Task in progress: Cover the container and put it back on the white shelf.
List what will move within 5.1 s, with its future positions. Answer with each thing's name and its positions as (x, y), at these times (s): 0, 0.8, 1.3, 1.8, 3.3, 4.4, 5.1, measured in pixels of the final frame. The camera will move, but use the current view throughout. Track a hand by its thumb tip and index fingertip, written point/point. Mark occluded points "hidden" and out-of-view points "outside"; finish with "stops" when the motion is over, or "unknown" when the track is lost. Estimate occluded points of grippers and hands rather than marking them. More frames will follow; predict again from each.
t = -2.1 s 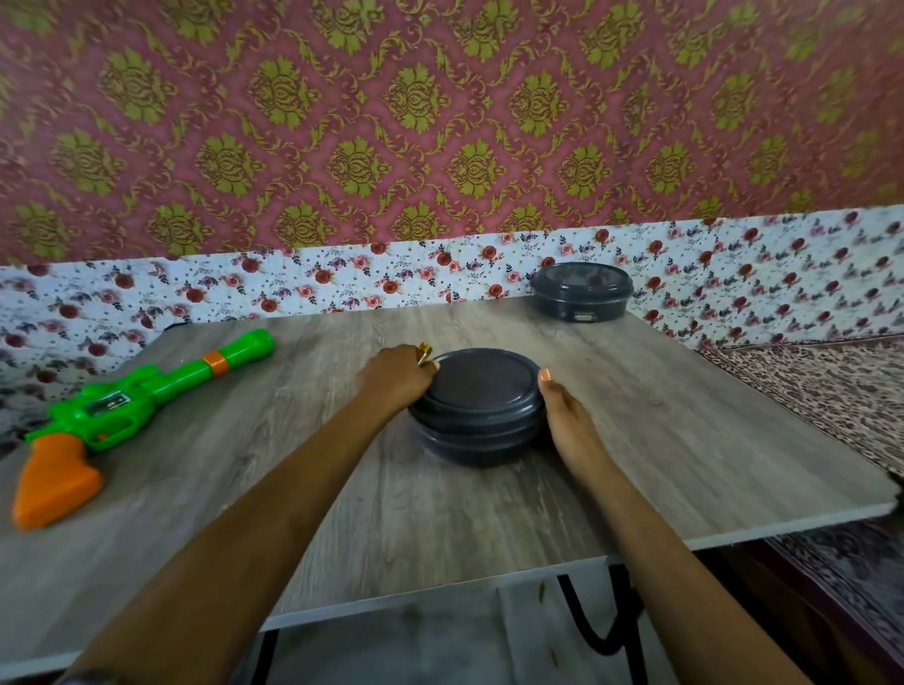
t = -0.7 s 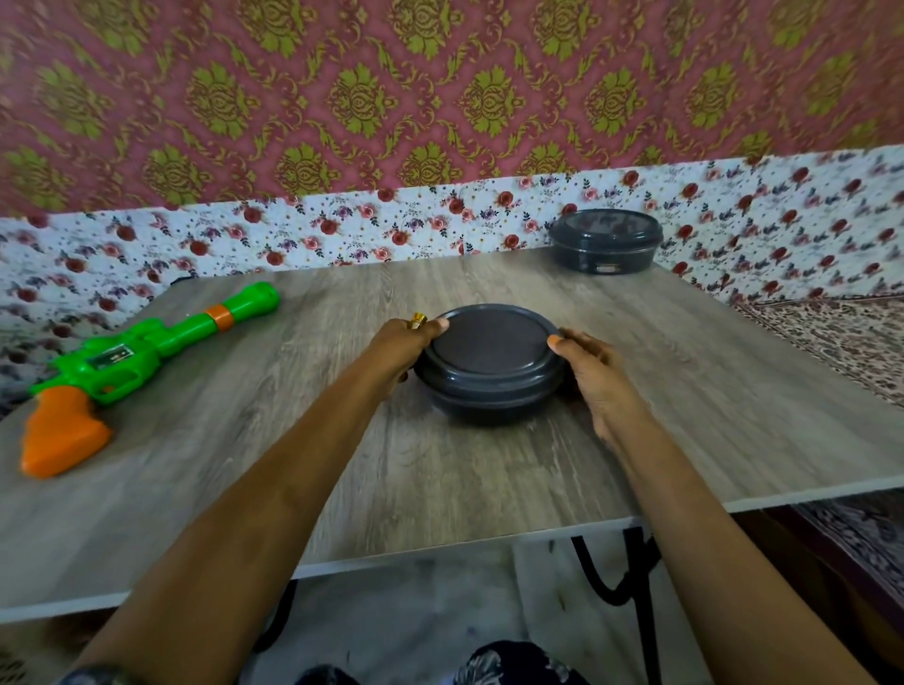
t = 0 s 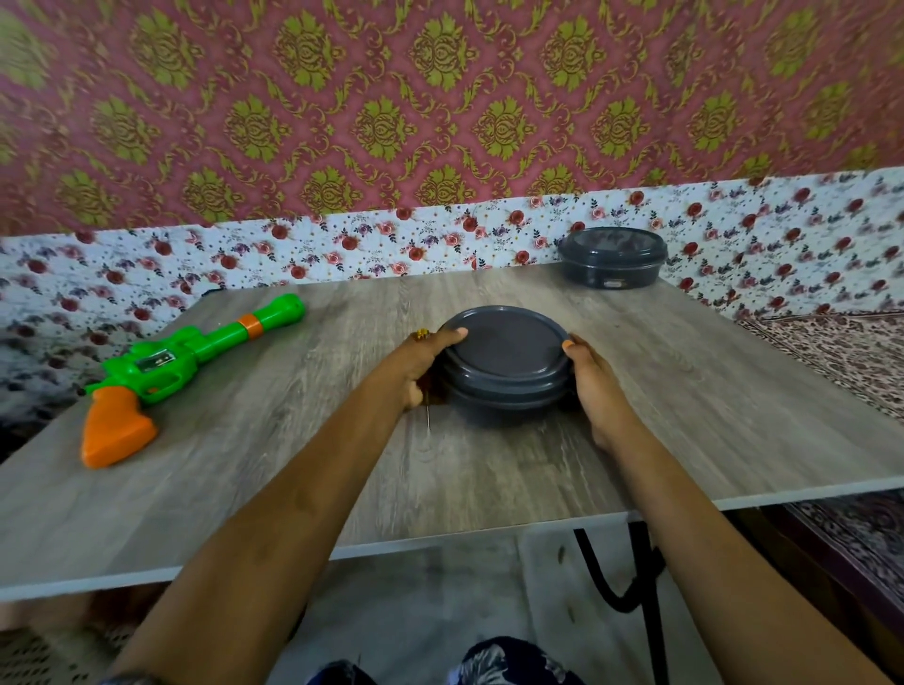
smaller round grey lidded container: (506, 356) (419, 297) (427, 273) (482, 254) (277, 230) outside outside
larger round grey lidded container: (612, 256) (612, 256) (612, 256) (612, 256) (419, 222) (159, 230) outside
yellow-handled screwdriver: (421, 338) (349, 293) (360, 260) (420, 239) (190, 233) outside outside
left hand: (471, 334)/(462, 345) (386, 283)/(384, 294) (395, 244)/(389, 261) (457, 226)/(448, 238) (234, 210)/(235, 231) outside outside
right hand: (563, 339)/(553, 338) (472, 273)/(469, 278) (503, 256)/(501, 259) (592, 258)/(604, 273) (433, 200)/(440, 220) (170, 210)/(173, 215) outside

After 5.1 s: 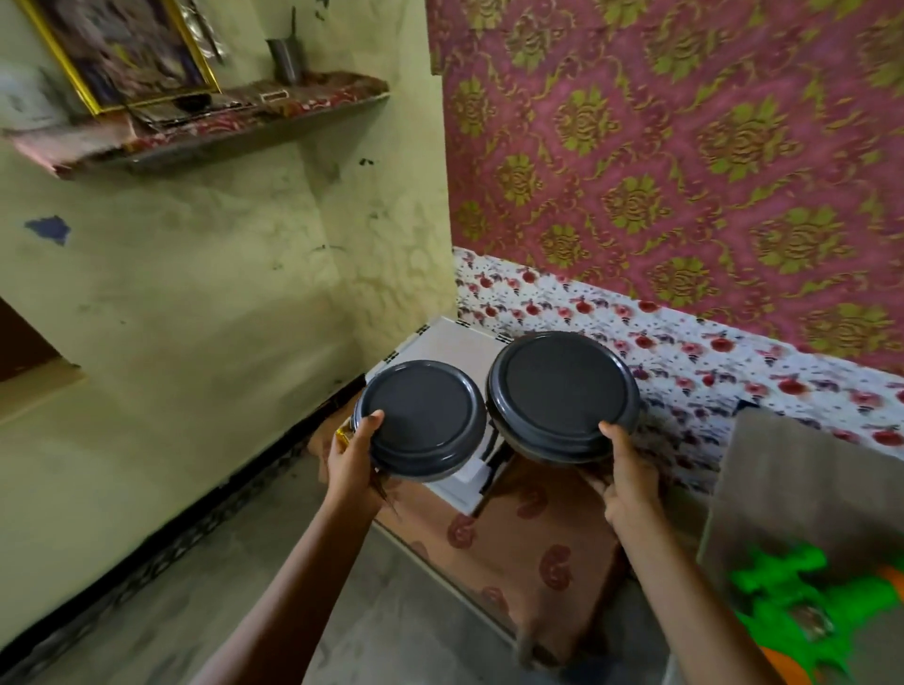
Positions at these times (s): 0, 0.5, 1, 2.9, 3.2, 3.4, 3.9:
smaller round grey lidded container: (420, 418) (375, 369) (357, 352) hidden hidden (417, 423) (417, 423)
larger round grey lidded container: (562, 395) (482, 357) (463, 360) (471, 365) stops
yellow-handled screwdriver: (343, 436) (312, 386) (301, 364) hidden hidden (379, 427) (329, 345)
left hand: (383, 415)/(371, 414) (345, 370)/(337, 371) (331, 348)/(328, 351) unknown
right hand: (593, 423)/(609, 436) (499, 362)/(518, 382) (470, 362)/(482, 378) unknown

